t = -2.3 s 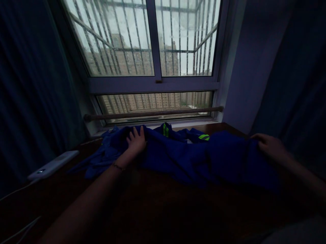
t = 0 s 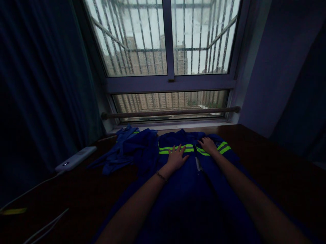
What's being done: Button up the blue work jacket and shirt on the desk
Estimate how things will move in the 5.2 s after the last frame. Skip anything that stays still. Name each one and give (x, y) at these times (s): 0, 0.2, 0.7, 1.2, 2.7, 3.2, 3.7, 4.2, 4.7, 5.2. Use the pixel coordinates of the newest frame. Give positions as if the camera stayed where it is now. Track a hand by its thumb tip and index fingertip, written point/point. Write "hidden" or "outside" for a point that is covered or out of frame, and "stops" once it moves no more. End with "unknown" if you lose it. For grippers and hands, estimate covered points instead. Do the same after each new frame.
dark blue work jacket with neon green stripes: (191, 186) (191, 187) (193, 188) (193, 188) (194, 190) (193, 192) (193, 192) (193, 193) (194, 192) (195, 186)
left hand: (189, 156)/(186, 147) (189, 157)/(195, 152) (191, 158)/(193, 157) (190, 158)/(190, 159) (190, 155)/(191, 156) (193, 155)/(191, 155) (191, 155)/(188, 153) (192, 158)/(188, 152) (191, 153)/(189, 150) (191, 153)/(192, 148)
right hand: (200, 142)/(201, 142) (199, 140)/(199, 142) (190, 146)/(191, 142) (199, 136)/(197, 134) (196, 150)/(193, 154) (195, 155)/(193, 156) (194, 156)/(194, 155) (195, 154)/(195, 152) (195, 151)/(195, 153) (194, 161)/(198, 159)

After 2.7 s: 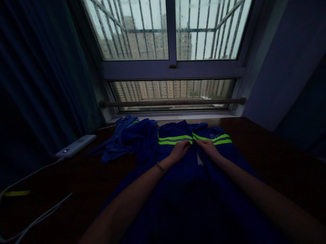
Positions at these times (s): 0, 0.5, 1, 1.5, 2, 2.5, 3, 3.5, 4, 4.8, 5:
dark blue work jacket with neon green stripes: (193, 180) (192, 181) (191, 182) (192, 182) (193, 182) (194, 176) stops
left hand: (190, 146)/(191, 147) (193, 146)/(191, 146) (191, 146)/(188, 144) (192, 149)/(188, 142) (191, 144)/(189, 141) (191, 144)/(193, 140) (187, 152)/(189, 151) (188, 150)/(190, 149) (190, 150)/(191, 150) (188, 152)/(186, 148) (188, 153)/(186, 148)
right hand: (196, 141)/(193, 145) (195, 146)/(193, 147) (194, 148)/(194, 146) (195, 145)/(195, 143) (195, 142)/(195, 144) (194, 152)/(198, 150) (192, 153)/(198, 153) (196, 146)/(194, 148) (194, 149)/(190, 149) (191, 155)/(192, 151) (190, 156)/(192, 151)

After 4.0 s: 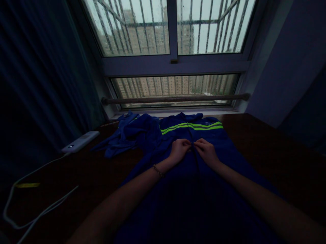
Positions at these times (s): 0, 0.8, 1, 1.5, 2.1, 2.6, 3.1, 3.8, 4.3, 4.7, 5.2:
left hand: (192, 146)/(192, 146) (190, 148)/(188, 145) (189, 150)/(187, 144) (191, 150)/(189, 145) (188, 135)/(187, 132) (190, 150)/(191, 148) (191, 153)/(192, 149) (191, 150)/(191, 149) (193, 151)/(191, 149) (193, 148)/(189, 145) (189, 151)/(187, 144)
right hand: (196, 146)/(191, 145) (192, 151)/(193, 147) (191, 152)/(193, 147) (196, 145)/(196, 146) (192, 157)/(196, 154) (199, 149)/(199, 149) (196, 150)/(198, 150) (194, 148)/(192, 150) (196, 148)/(192, 149) (194, 152)/(193, 150) (192, 154)/(192, 146)

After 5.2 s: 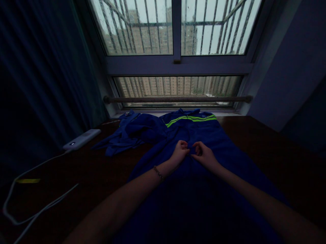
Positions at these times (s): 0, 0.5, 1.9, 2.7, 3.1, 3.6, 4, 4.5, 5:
dark blue work jacket with neon green stripes: (194, 165) (194, 165) (194, 165) (194, 165) (193, 165) (193, 157) (190, 158) stops
left hand: (190, 152)/(188, 145) (190, 152)/(186, 144) (194, 153)/(192, 148) (192, 152)/(192, 151) (191, 146)/(191, 145) (191, 142)/(190, 139) (187, 166)/(185, 162) (187, 166)/(185, 164) (188, 170)/(188, 167)
right hand: (193, 155)/(193, 147) (193, 149)/(194, 148) (198, 151)/(195, 152) (197, 151)/(194, 152) (198, 155)/(197, 155) (190, 173)/(189, 177) (190, 169)/(193, 167) (187, 178)/(196, 173) (194, 165)/(203, 168)

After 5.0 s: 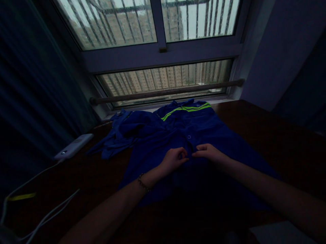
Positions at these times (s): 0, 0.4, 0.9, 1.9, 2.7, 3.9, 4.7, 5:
dark blue work jacket with neon green stripes: (188, 149) (188, 150) (188, 150) (188, 151) (188, 151) (188, 137) (189, 137) (190, 138)
left hand: (188, 160)/(188, 157) (189, 154)/(186, 154) (190, 157)/(186, 154) (189, 155)/(185, 153) (189, 157)/(184, 150) (188, 148)/(190, 139) (194, 154)/(193, 153) (199, 162)/(196, 156)
right hand: (192, 154)/(202, 156) (197, 152)/(191, 154) (193, 150)/(199, 160) (191, 159)/(192, 160) (189, 155)/(193, 158) (192, 133)/(195, 138) (205, 159)/(200, 149) (206, 151)/(203, 149)

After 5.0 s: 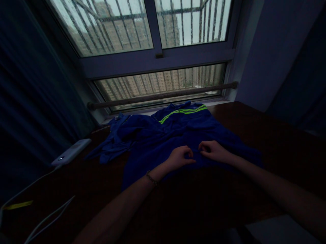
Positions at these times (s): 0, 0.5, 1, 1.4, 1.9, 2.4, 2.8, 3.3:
left hand: (197, 163)/(193, 158) (196, 162)/(193, 159) (195, 165)/(192, 160) (197, 154)/(194, 155) (196, 153)/(194, 154) (198, 154)/(194, 156) (196, 156)/(191, 154) (196, 160)/(194, 152)
right hand: (203, 152)/(200, 151) (204, 149)/(198, 149) (201, 151)/(200, 149) (199, 149)/(202, 155) (199, 146)/(199, 155) (198, 158)/(199, 158) (196, 158)/(199, 159) (196, 152)/(203, 159)

